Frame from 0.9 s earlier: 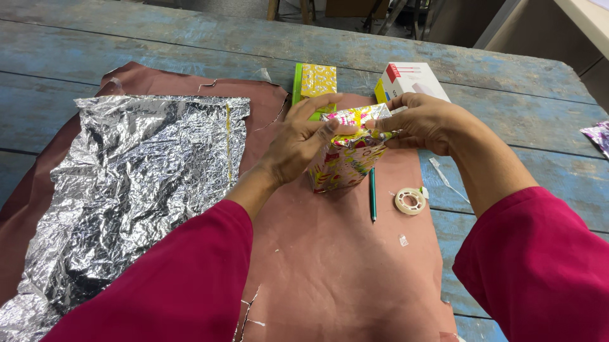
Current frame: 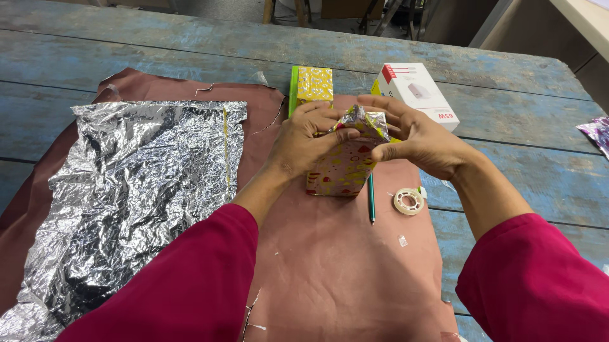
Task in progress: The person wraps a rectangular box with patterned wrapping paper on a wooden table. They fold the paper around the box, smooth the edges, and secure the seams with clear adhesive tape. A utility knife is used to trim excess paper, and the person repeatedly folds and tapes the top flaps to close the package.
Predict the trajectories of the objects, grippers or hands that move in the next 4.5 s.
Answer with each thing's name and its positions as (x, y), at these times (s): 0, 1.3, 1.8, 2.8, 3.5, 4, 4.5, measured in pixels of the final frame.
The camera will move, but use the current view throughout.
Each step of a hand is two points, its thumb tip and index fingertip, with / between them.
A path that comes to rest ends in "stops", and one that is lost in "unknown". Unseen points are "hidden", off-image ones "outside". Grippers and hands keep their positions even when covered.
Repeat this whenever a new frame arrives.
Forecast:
roll of clear tape: (408, 200) (408, 200) (408, 200) (408, 176) (400, 99) (417, 107) (409, 115)
left hand: (347, 136)/(353, 127) (346, 116)/(338, 106) (385, 82)/(394, 83) (359, 74)/(366, 72) (383, 85)/(385, 89) (368, 75)/(371, 73) (359, 65)/(367, 60)
right hand: (371, 153)/(361, 100) (363, 124)/(374, 117) (369, 123)/(375, 117) (405, 181)/(410, 169) (395, 109)/(409, 95) (397, 105)/(406, 103) (394, 92)/(391, 106)

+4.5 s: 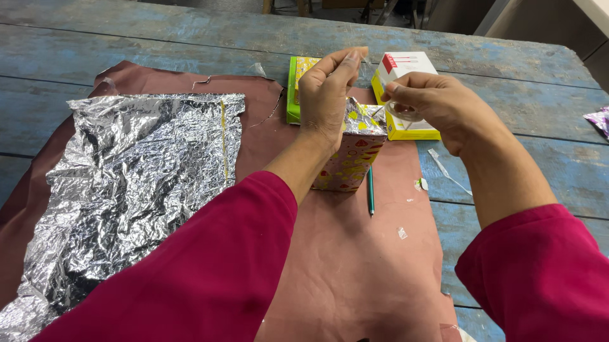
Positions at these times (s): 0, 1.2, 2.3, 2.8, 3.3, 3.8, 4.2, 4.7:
roll of clear tape: (405, 106) (399, 103) (386, 80) (369, 88) (375, 85) (354, 65) (377, 95) (359, 70)
left hand: (354, 56)/(363, 50) (328, 85)/(322, 91) (352, 121)/(344, 104) (350, 120)/(335, 97) (350, 120)/(330, 98) stops
right hand: (391, 83)/(389, 98) (367, 114)/(379, 111) (361, 67)/(362, 86) (345, 89)/(347, 103) (352, 85)/(354, 102) (331, 61)/(328, 78) (353, 102)/(362, 115) (340, 75)/(340, 83)

